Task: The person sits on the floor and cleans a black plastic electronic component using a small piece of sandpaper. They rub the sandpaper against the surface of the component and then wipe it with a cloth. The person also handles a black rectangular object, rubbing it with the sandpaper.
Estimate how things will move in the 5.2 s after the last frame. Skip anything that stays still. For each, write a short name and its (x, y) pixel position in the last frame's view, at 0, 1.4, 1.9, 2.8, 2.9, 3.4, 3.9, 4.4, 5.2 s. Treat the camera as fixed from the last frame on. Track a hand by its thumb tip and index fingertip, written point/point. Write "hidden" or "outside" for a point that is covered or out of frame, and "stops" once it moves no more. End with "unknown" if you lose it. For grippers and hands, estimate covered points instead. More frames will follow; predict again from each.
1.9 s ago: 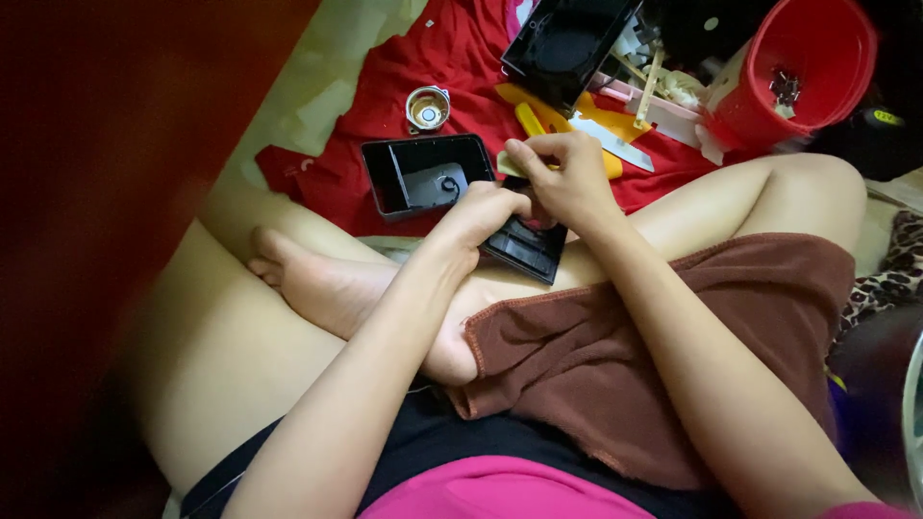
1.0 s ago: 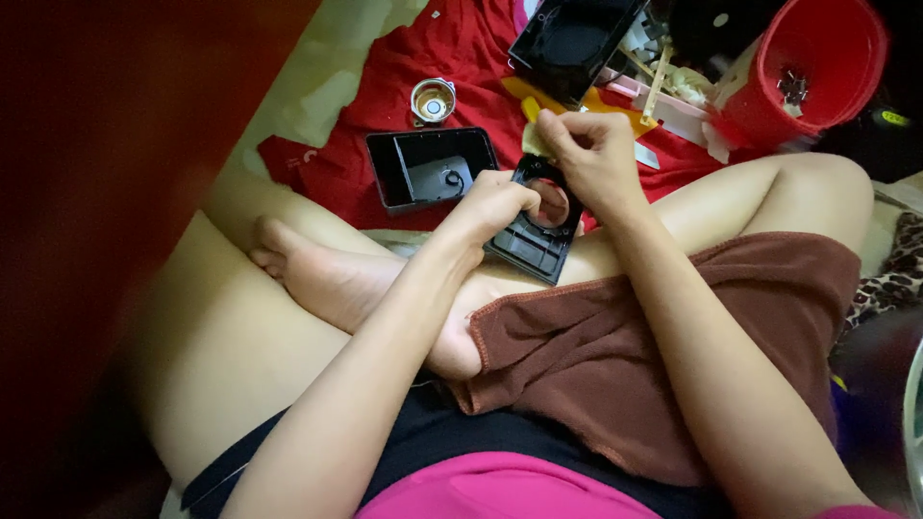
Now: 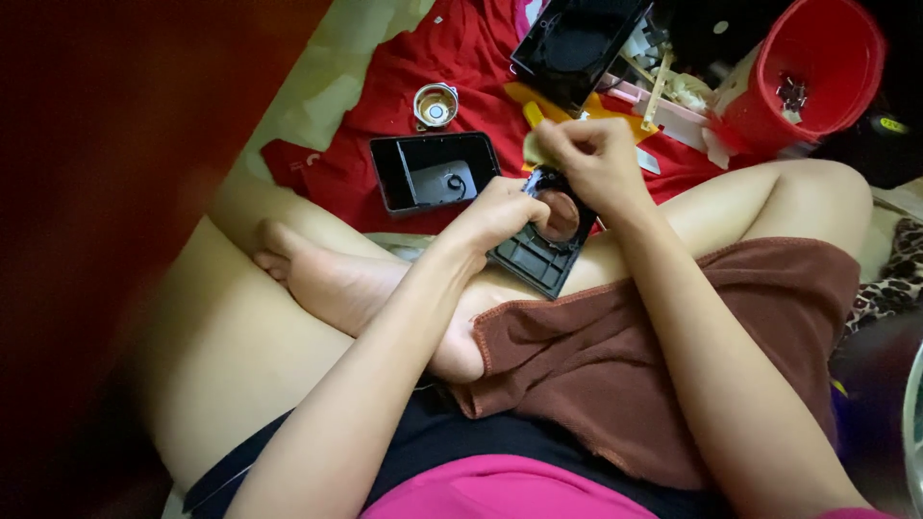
black plastic panel with round hole: (545, 236) (505, 210) (505, 209) (510, 207) (510, 209) (510, 212) (514, 202) (514, 206) (515, 189)
small piece of sandpaper: (535, 148) (504, 180) (497, 182) (504, 184) (499, 190) (497, 198) (502, 183) (498, 200) (509, 199)
left hand: (552, 224)/(558, 214) (490, 158)/(489, 174) (478, 168)/(481, 180) (475, 167)/(472, 173) (474, 167)/(471, 172) (476, 160)/(487, 167) (474, 158)/(498, 172) (478, 159)/(501, 170) (479, 156)/(504, 167)
right hand: (544, 129)/(541, 155) (518, 174)/(511, 157) (511, 182)/(511, 168) (518, 187)/(523, 172) (513, 199)/(518, 178) (504, 197)/(508, 178) (515, 184)/(521, 167) (504, 196)/(510, 180) (524, 193)/(526, 177)

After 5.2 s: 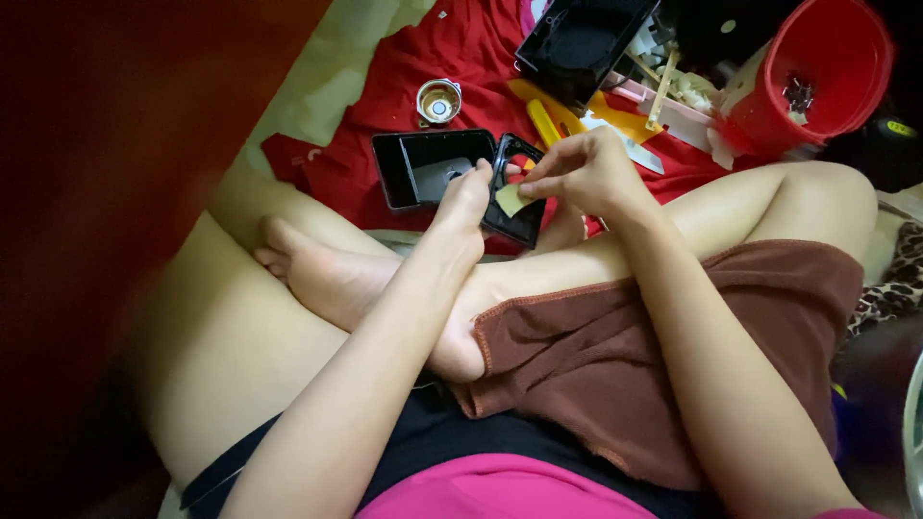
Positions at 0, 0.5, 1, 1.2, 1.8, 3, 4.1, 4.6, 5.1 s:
black plastic panel with round hole: (516, 189) (516, 189) (515, 189) (516, 191) (515, 190) (767, 196) (719, 165) (719, 160) (694, 162)
small piece of sandpaper: (511, 199) (514, 201) (509, 215) (514, 203) (509, 209) (788, 154) (744, 121) (745, 116) (715, 116)
left hand: (480, 156)/(506, 166) (475, 161)/(510, 169) (477, 158)/(511, 167) (474, 159)/(510, 168) (482, 160)/(506, 166) (603, 91)/(584, 81) (651, 37)/(628, 29) (660, 48)/(627, 47) (699, 29)/(669, 39)
right hand: (525, 192)/(528, 176) (528, 196)/(531, 179) (523, 211)/(525, 193) (530, 199)/(534, 181) (517, 205)/(520, 187) (804, 164)/(822, 160) (764, 134)/(778, 126) (765, 126)/(779, 118) (736, 129)/(750, 121)

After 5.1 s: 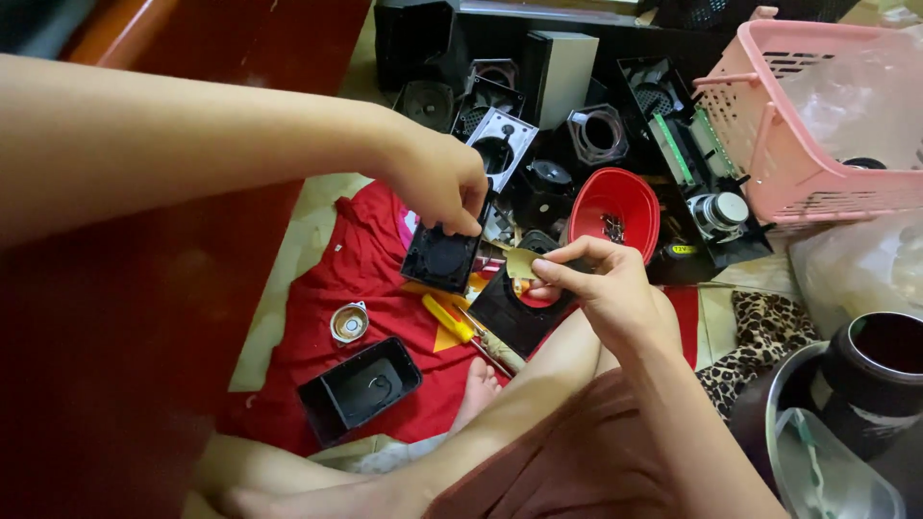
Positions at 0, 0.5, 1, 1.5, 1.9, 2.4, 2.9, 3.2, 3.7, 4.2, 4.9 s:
black plastic panel with round hole: (521, 300) (526, 293) (513, 286) (504, 284) (522, 284) (525, 293) (525, 293) (519, 297) (461, 288) (434, 297) (440, 295)
small piece of sandpaper: (521, 262) (530, 254) (525, 245) (523, 242) (539, 246) (542, 255) (545, 254) (538, 259) (483, 240) (453, 246) (457, 245)
left hand: (467, 228)/(458, 229) (477, 219)/(454, 211) (469, 227)/(470, 239) (488, 229)/(484, 241) (380, 234)/(377, 239) (357, 252)/(354, 258) (361, 279)/(355, 281) (351, 276)/(349, 280) (432, 239)/(429, 213) (373, 258)/(398, 271) (398, 265)/(405, 269)
right hand: (537, 270)/(547, 259) (548, 260)/(555, 248) (542, 252)/(549, 243) (541, 250)/(547, 245) (553, 256)/(561, 251) (556, 266)/(563, 261) (558, 264)/(565, 259) (551, 267)/(558, 264) (501, 251)/(508, 243) (469, 258)/(477, 251) (473, 256)/(480, 250)

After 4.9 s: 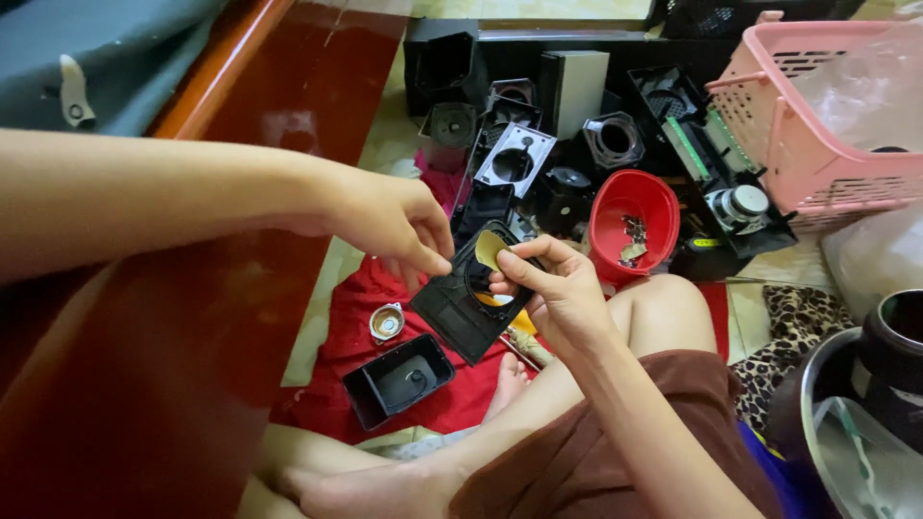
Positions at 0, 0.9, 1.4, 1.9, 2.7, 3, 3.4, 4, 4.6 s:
black plastic panel with round hole: (473, 296) (470, 300) (474, 299) (527, 299) (440, 374) (416, 368) (419, 358) (423, 348) (409, 391)
small piece of sandpaper: (489, 248) (496, 260) (500, 269) (554, 260) (484, 296) (446, 365) (441, 391) (469, 371) (415, 389)
left hand: (435, 267)/(441, 271) (439, 277)/(434, 283) (441, 276)/(436, 283) (509, 268)/(504, 271) (407, 377)/(423, 365) (393, 372)/(405, 360) (398, 357)/(410, 348) (390, 361)/(409, 348) (393, 348)/(427, 360)
right hand: (505, 259)/(512, 253) (503, 267)/(518, 261) (514, 279)/(527, 269) (565, 274)/(576, 270) (498, 302)/(506, 293) (458, 372)/(462, 354) (451, 378)/(460, 370) (464, 361)/(465, 349) (424, 402)/(426, 387)

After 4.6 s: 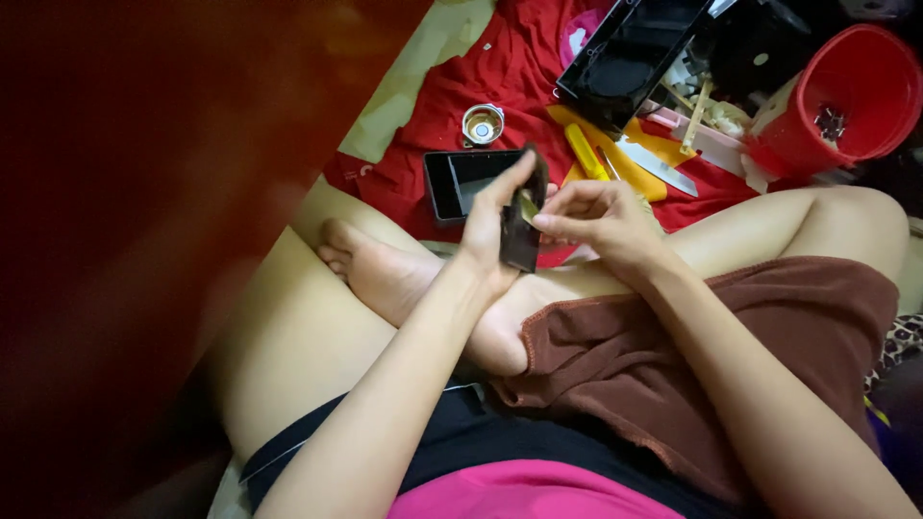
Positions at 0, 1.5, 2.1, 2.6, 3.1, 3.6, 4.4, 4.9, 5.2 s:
black plastic panel with round hole: (524, 211) (536, 212) (550, 209) (567, 185) (565, 186) (563, 184) (518, 183) (481, 180) (582, 245)
small piece of sandpaper: (529, 212) (545, 205) (595, 153) (593, 172) (586, 173) (582, 182) (574, 195) (577, 215) (577, 215)
brown cloth: (699, 375) (699, 375) (699, 375) (699, 375) (699, 375) (699, 375) (699, 375) (701, 377) (722, 368)
left hand: (527, 155)/(550, 188) (563, 162)/(561, 186) (570, 163)/(560, 187) (579, 182)/(560, 204) (582, 188)/(558, 204) (578, 190)/(558, 210) (524, 146)/(531, 159) (446, 146)/(508, 151) (583, 205)/(626, 203)
right hand: (535, 229)/(541, 214) (539, 230)/(550, 217) (580, 170)/(590, 170) (579, 196)/(586, 196) (584, 188)/(584, 187) (571, 198)/(569, 211) (565, 216)/(611, 163) (579, 298)/(555, 270) (602, 218)/(601, 149)

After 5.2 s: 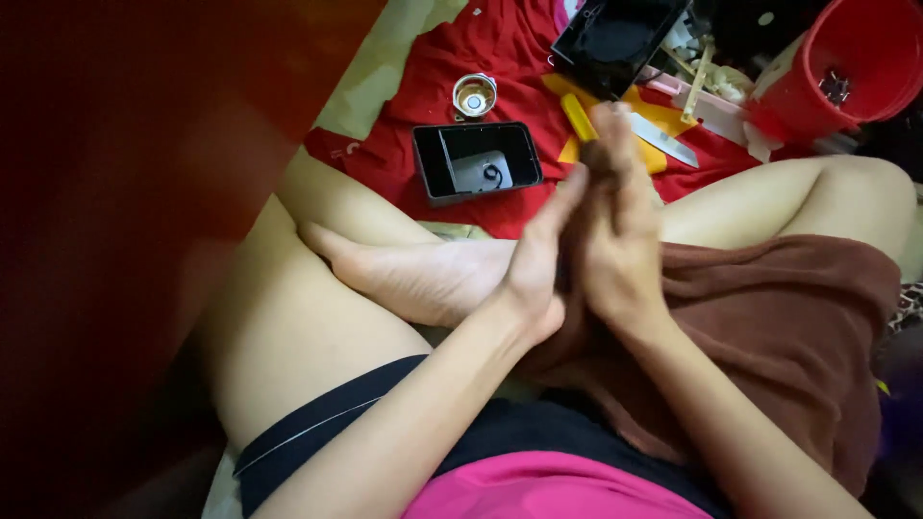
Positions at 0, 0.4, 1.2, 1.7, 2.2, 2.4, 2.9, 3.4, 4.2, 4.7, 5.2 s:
black plastic panel with round hole: (575, 223) (568, 181) (559, 183) (602, 164) (570, 171) (462, 157) (529, 118) (531, 107) stops
brown cloth: (714, 346) (704, 308) (688, 314) (691, 320) (688, 314) (676, 310) (706, 373) (717, 363) (693, 357) (678, 359) (678, 359)
left hand: (577, 180)/(622, 178) (605, 176)/(545, 139) (550, 205)/(552, 213) (595, 211)/(585, 226) (534, 224)/(534, 244) (441, 187)/(442, 192) (511, 132)/(501, 139) (599, 226)/(586, 242) (564, 284)/(594, 264) (493, 206)/(455, 131) (430, 211)/(427, 132)
right hand: (597, 194)/(598, 118) (741, 138)/(700, 88) (708, 141)/(691, 109) (638, 151)/(639, 101) (700, 140)/(661, 151) (642, 123)/(648, 143) (544, 342)/(499, 345) (535, 355)/(484, 357) (545, 385)/(489, 377) (557, 204)/(586, 187) (521, 178)/(494, 170)

